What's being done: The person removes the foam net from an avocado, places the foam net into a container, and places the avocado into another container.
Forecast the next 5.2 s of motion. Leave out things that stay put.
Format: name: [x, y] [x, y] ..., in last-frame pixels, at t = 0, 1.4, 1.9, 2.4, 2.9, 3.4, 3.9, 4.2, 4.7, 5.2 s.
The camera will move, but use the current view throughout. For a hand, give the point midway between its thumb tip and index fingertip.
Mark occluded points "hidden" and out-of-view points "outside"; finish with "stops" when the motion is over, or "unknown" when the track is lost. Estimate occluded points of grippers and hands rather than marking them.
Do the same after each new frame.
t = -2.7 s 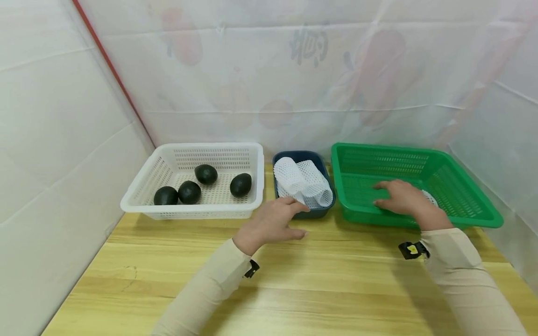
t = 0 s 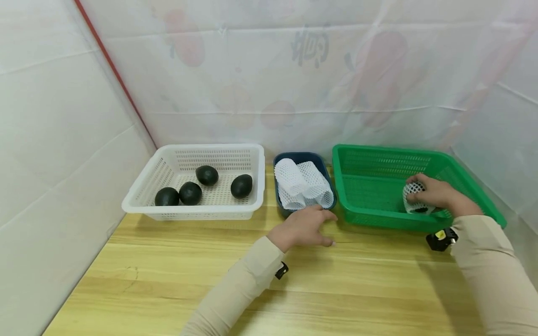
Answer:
white foam net sleeve: [417, 198] [399, 183] [386, 182] [375, 184] [359, 190] [344, 199] [327, 208] [318, 213] [305, 221] [299, 226]
dark green avocado: [415, 196] [400, 184] [388, 184] [377, 187] [361, 194] [346, 202] [329, 210] [320, 215] [307, 223] [300, 227]
left hand: [341, 234] [317, 231] [308, 229] [300, 231] [292, 228] [286, 231] [279, 235] [273, 236] [263, 236] [255, 234]
right hand: [414, 190] [400, 187] [388, 191] [379, 194] [363, 203] [349, 212] [335, 221] [328, 227] [316, 233] [308, 236]

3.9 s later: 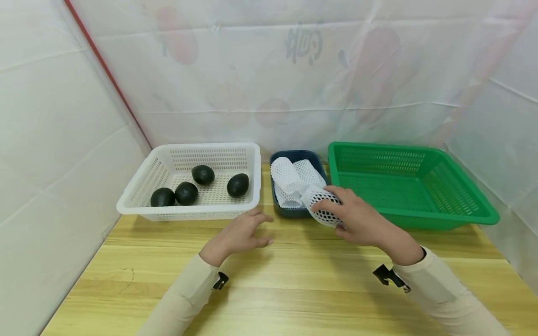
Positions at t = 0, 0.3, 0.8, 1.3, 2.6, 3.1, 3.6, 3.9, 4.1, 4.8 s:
white foam net sleeve: [324, 206] [315, 211] [302, 219] [296, 224] [299, 226] [303, 226] stops
dark green avocado: [325, 208] [317, 213] [303, 221] [297, 225] [300, 227] stops
left hand: [276, 233] [270, 235] [260, 235] [252, 233] [250, 234] [261, 236] [272, 231] [277, 228] [279, 227] [285, 222]
right hand: [332, 219] [325, 224] [312, 231] [305, 234] [308, 229] [318, 229] [325, 232] [326, 232] [325, 231] [324, 227]

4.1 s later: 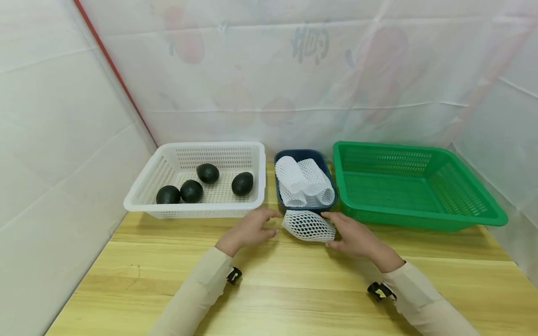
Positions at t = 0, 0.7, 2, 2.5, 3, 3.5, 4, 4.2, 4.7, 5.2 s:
dark green avocado: [308, 226] [306, 226] [302, 227] [300, 228] [295, 228] stops
left hand: [283, 226] [289, 221] [290, 232] [289, 233] [289, 231] [287, 229] [283, 229] [285, 228] [295, 225] [295, 227]
right hand: [330, 231] [329, 226] [329, 227] [334, 231] [337, 233] [335, 233] [336, 230] [334, 228] [314, 228] [312, 228]

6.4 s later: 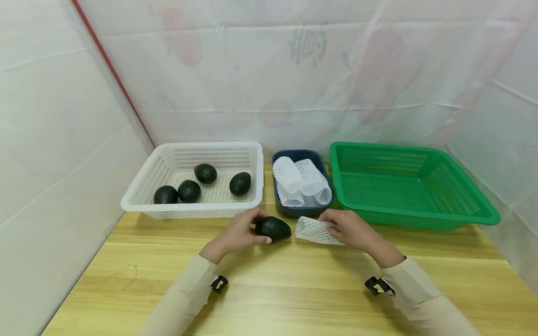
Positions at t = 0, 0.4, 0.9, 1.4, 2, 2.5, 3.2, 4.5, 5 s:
white foam net sleeve: [319, 231] [318, 231] [329, 216] [330, 198] [337, 177] [318, 158] [308, 161] stops
dark green avocado: [272, 229] [270, 231] [259, 233] [250, 233] [240, 232] [236, 232] [229, 232] [223, 220] [218, 209]
left hand: [273, 233] [270, 234] [258, 236] [249, 236] [238, 234] [233, 234] [225, 235] [219, 223] [213, 213]
right hand: [328, 228] [328, 227] [336, 213] [337, 187] [340, 166] [330, 148] [321, 148] [320, 161] [310, 170]

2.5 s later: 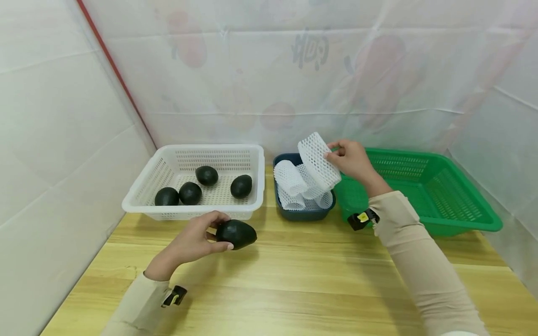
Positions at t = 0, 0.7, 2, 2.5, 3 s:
dark green avocado: [236, 234] [229, 234] [224, 223] [219, 212] [216, 200]
left hand: [233, 236] [226, 238] [220, 226] [213, 215] [210, 201]
right hand: [331, 152] [323, 152] [321, 164] [311, 174] [297, 180]

